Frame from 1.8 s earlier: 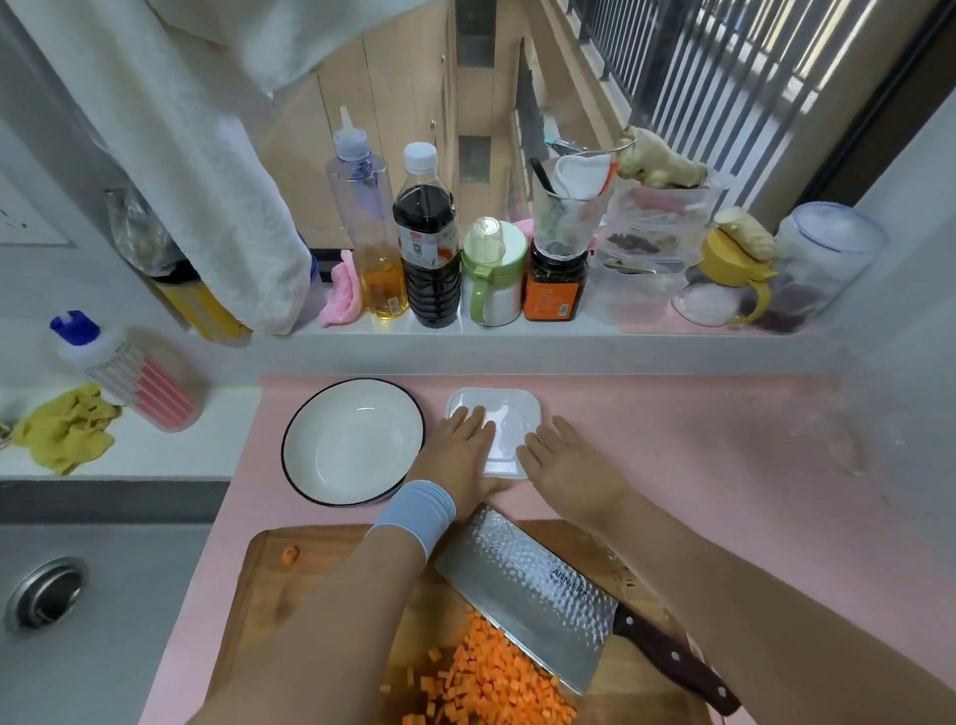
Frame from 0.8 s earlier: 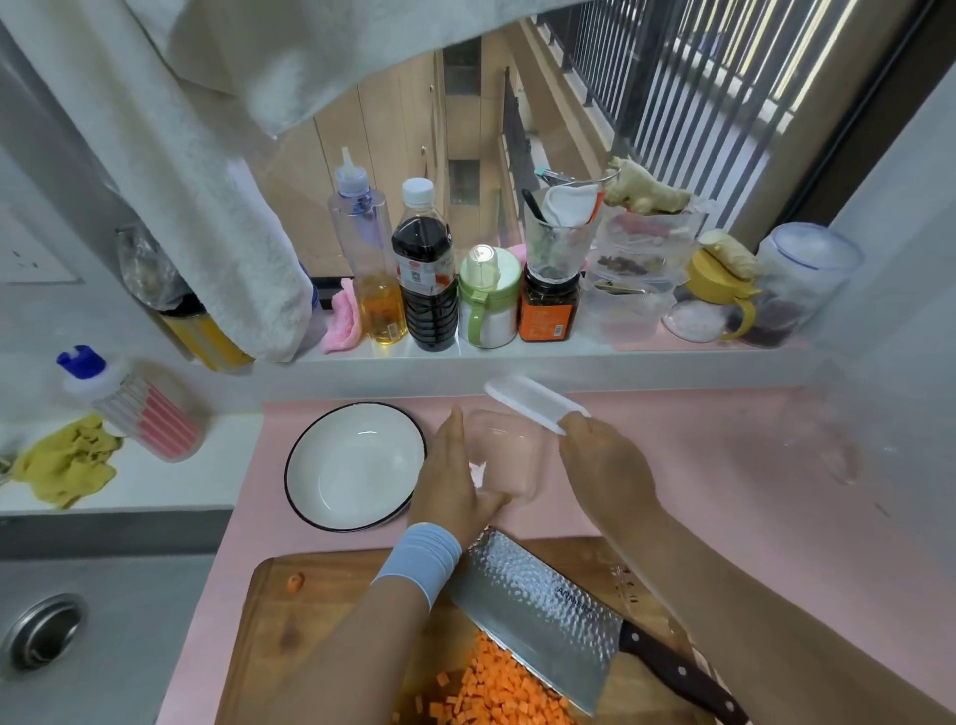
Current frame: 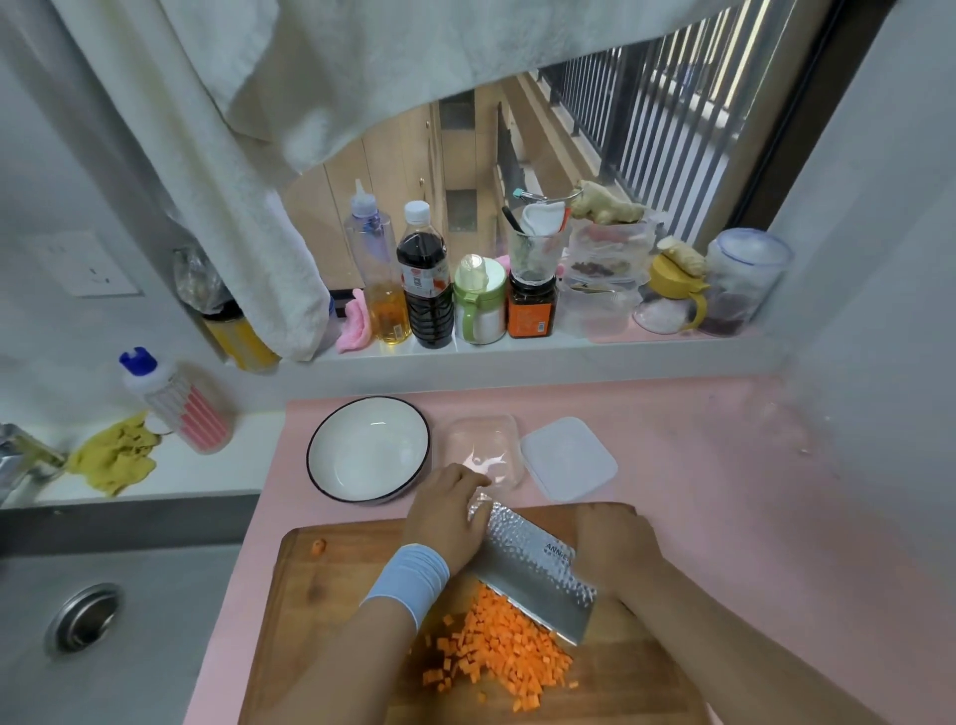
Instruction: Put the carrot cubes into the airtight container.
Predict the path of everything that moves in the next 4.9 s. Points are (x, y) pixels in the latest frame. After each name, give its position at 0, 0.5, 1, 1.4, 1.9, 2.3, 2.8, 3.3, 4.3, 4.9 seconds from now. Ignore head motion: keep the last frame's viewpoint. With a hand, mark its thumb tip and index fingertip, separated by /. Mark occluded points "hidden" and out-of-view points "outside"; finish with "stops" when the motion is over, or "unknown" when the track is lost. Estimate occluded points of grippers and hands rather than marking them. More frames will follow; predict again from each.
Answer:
cleaver with dark handle: (535, 570) (536, 572) (619, 608) (608, 625) (592, 630) (583, 644) (565, 666) (558, 574) (533, 471) (540, 472)
diced carrot cubes: (502, 647) (502, 647) (530, 654) (500, 658) (500, 658) (514, 675) (483, 649) (483, 677) (477, 651) (477, 651)
left hand: (485, 500)/(487, 480) (460, 586)/(463, 556) (528, 671)/(515, 592) (494, 528)/(479, 472) (495, 533)/(488, 494) outside/(548, 621) (559, 700)/(554, 623) (548, 581)/(545, 512) (498, 479)/(508, 462) (472, 489)/(504, 460)
right hand: (583, 546)/(582, 524) (598, 625)/(585, 566) (665, 701)/(672, 673) (647, 713)/(650, 692) (628, 714)/(632, 695) outside/(623, 719) outside (568, 635)/(571, 625) (544, 512)/(555, 501) (552, 517)/(561, 508)

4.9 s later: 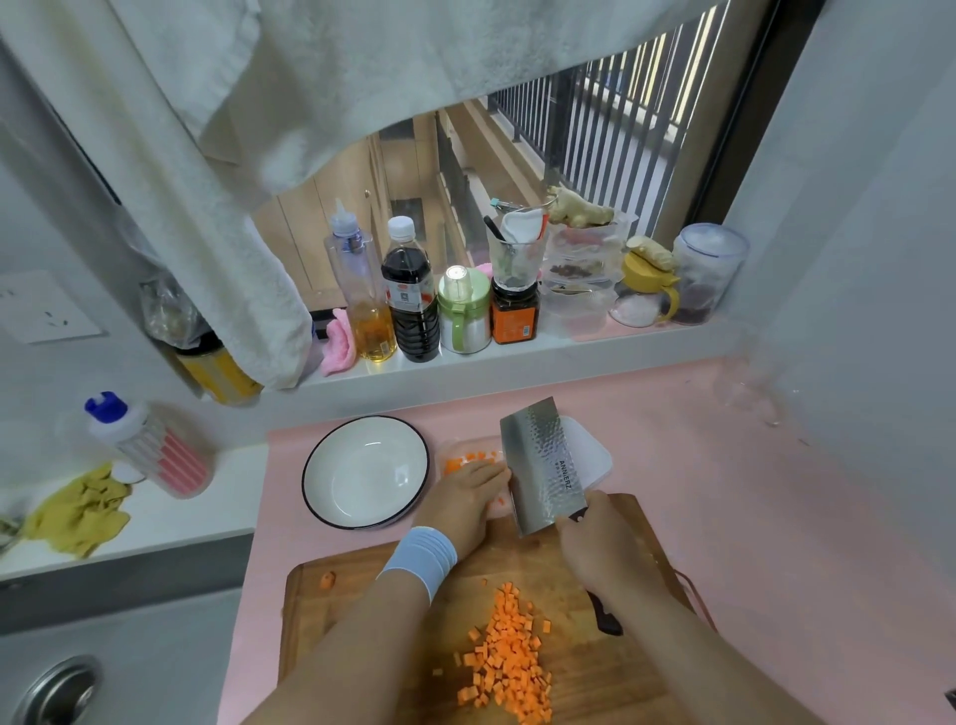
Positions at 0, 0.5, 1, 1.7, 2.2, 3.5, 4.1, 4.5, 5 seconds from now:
cleaver with dark handle: (545, 471) (568, 495) (602, 619) (564, 663) (566, 587) (550, 490) (574, 643) (541, 661) (496, 683)
diced carrot cubes: (506, 658) (506, 658) (526, 657) (526, 663) (527, 579) (477, 486) stops
left hand: (479, 497)/(507, 464) (477, 540)/(483, 530) (547, 691)/(521, 583) (561, 672)/(515, 581) (566, 584)/(524, 505) (473, 514)/(483, 491) (504, 678)/(485, 610) (506, 694)/(447, 602) (501, 673)/(460, 595)
right hand: (565, 513)/(572, 503) (593, 541)/(598, 550) (646, 693)/(652, 695) outside (591, 646)/(591, 641) (575, 536)/(578, 539) (616, 720)/outside outside outside

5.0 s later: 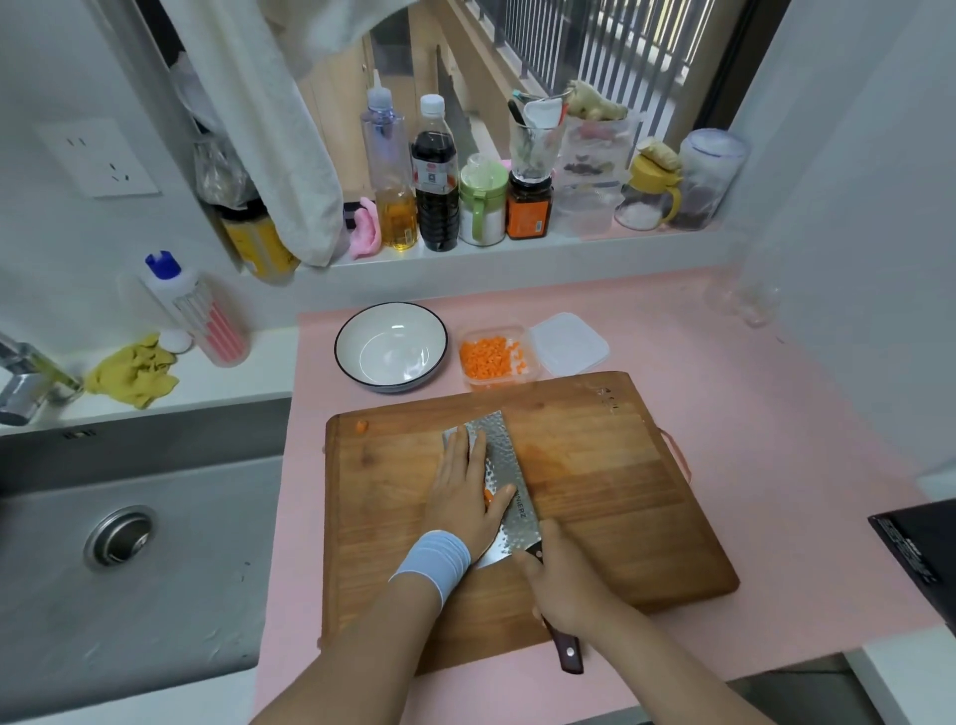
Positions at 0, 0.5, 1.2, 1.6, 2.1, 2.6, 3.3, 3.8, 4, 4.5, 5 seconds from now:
white square container lid: (568, 344) (568, 344) (568, 344) (568, 344) (568, 344) (568, 344) (568, 332) (554, 279) (527, 307) (501, 335) (489, 346)
clear plastic container: (497, 357) (497, 357) (497, 357) (497, 357) (497, 357) (497, 357) (497, 357) (497, 357) (497, 357) (477, 364) (490, 365)
cleaver with dark handle: (506, 496) (543, 391) (551, 340) (536, 385) (533, 436) (549, 455) (527, 445) stops
left hand: (512, 481)/(478, 431) (542, 371)/(529, 331) (490, 336)/(494, 321) (423, 387)/(435, 378) (449, 452)/(458, 413) (516, 404)/(517, 385) (515, 331)/(505, 305) (499, 306)/(504, 266) (489, 324)/(499, 309) (453, 333)/(459, 325) (450, 330)/(458, 320)
right hand: (517, 548)/(526, 546) (549, 424)/(553, 429) (569, 369)/(573, 370) (574, 428)/(566, 409) (602, 500)/(549, 453) (578, 446)/(564, 431) (551, 366)/(550, 345) (579, 319)/(564, 303) (539, 345)/(523, 326) (480, 378)/(475, 352) (525, 347)/(516, 324)

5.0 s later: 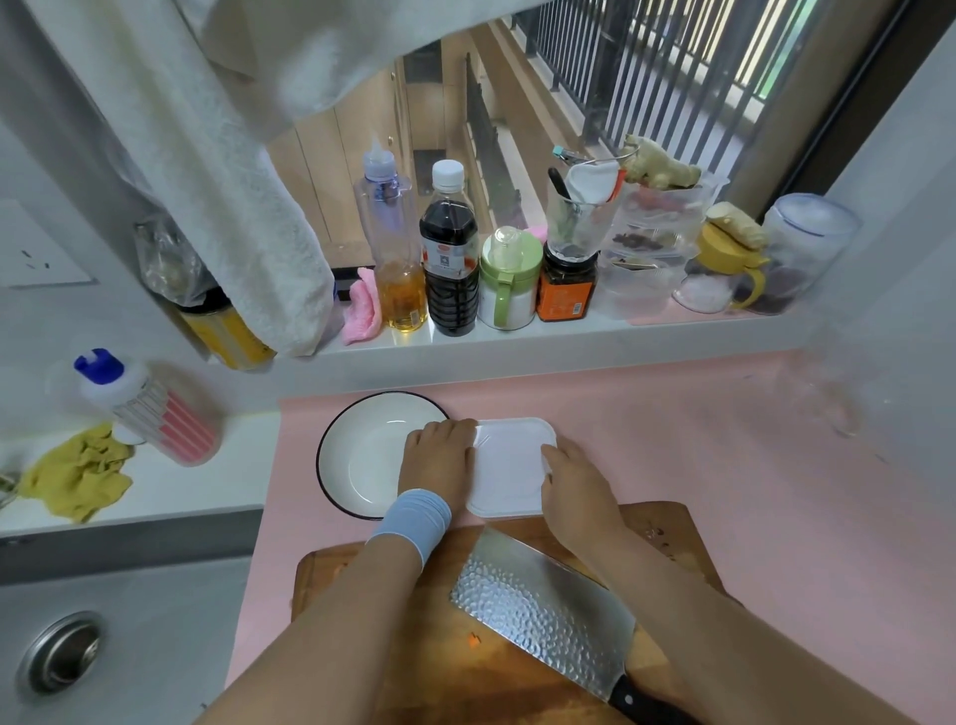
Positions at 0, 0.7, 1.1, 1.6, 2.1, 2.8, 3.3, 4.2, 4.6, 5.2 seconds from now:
white square container lid: (509, 466) (516, 463) (510, 466) (521, 467) (537, 464) (539, 463) (538, 467) (530, 408) (524, 418) (524, 418)
clear plastic container: (509, 481) (516, 478) (510, 481) (521, 483) (536, 480) (538, 480) (536, 482) (529, 424) (523, 440) (523, 440)
cleaver with dark handle: (551, 616) (551, 616) (551, 616) (551, 616) (551, 616) (551, 616) (551, 616) (551, 616) (534, 601) (552, 636)
left hand: (461, 444)/(472, 426) (469, 433)/(478, 412) (467, 440)/(474, 413) (515, 458)/(506, 410) (530, 451)/(525, 418) (523, 464)/(513, 421) (532, 471)/(518, 430) (514, 409)/(499, 377) (364, 554)/(369, 539) outside/(472, 653)
right hand: (555, 474)/(544, 436) (555, 481)/(549, 424) (551, 484)/(545, 420) (547, 484)/(535, 419) (552, 463)/(548, 410) (553, 453)/(556, 409) (547, 464)/(556, 416) (546, 427)/(555, 409) (573, 606)/(589, 586) outside/(604, 692)

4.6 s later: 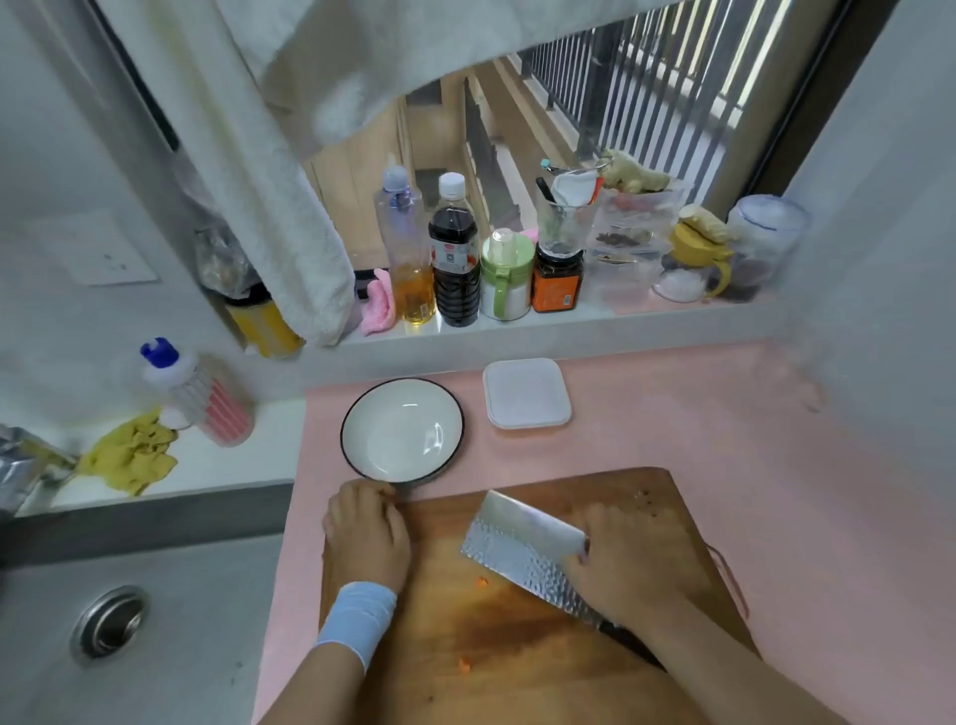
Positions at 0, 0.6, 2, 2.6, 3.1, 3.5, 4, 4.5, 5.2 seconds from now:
cleaver with dark handle: (535, 556) (550, 585) (514, 633) (532, 686) outside outside outside outside outside
left hand: (385, 510)/(389, 498) (505, 718)/(480, 591) (481, 665)/(432, 587) (557, 704)/(514, 607) outside outside outside unknown
right hand: (567, 550)/(582, 536) (608, 676)/(595, 618) (525, 712)/(555, 721) outside outside outside unknown

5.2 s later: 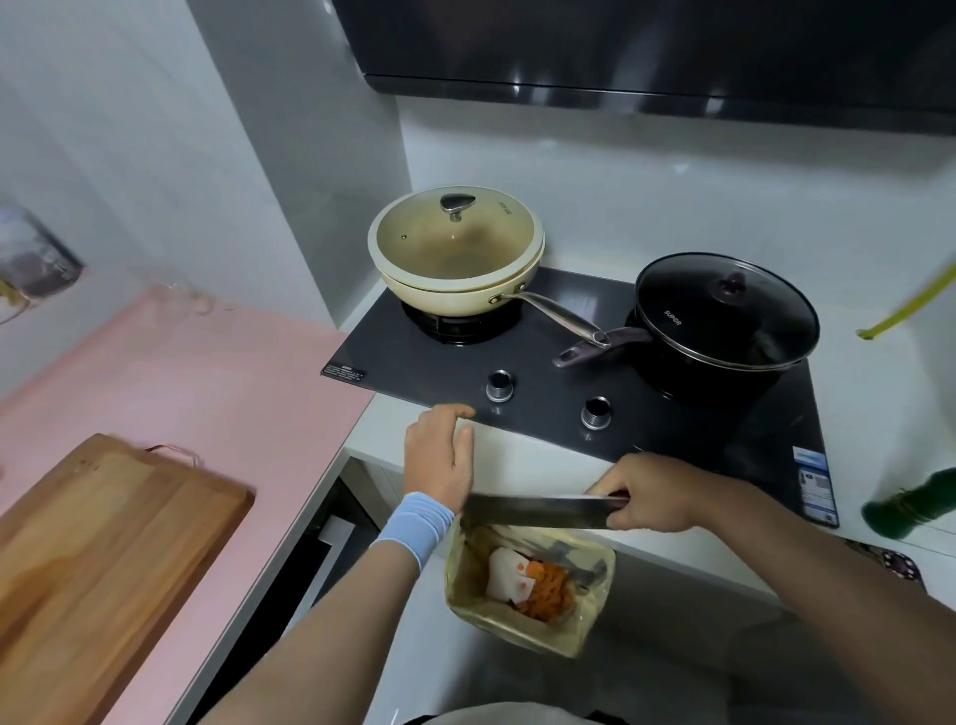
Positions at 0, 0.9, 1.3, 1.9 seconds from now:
cleaver with dark handle: (548, 511) (500, 502) (320, 480) outside
left hand: (461, 424)/(470, 415) (426, 443)/(437, 447) (266, 480)/(271, 479) outside
right hand: (613, 520)/(604, 523) (572, 484)/(541, 491) (370, 452)/(393, 438) (57, 557)/(6, 570)

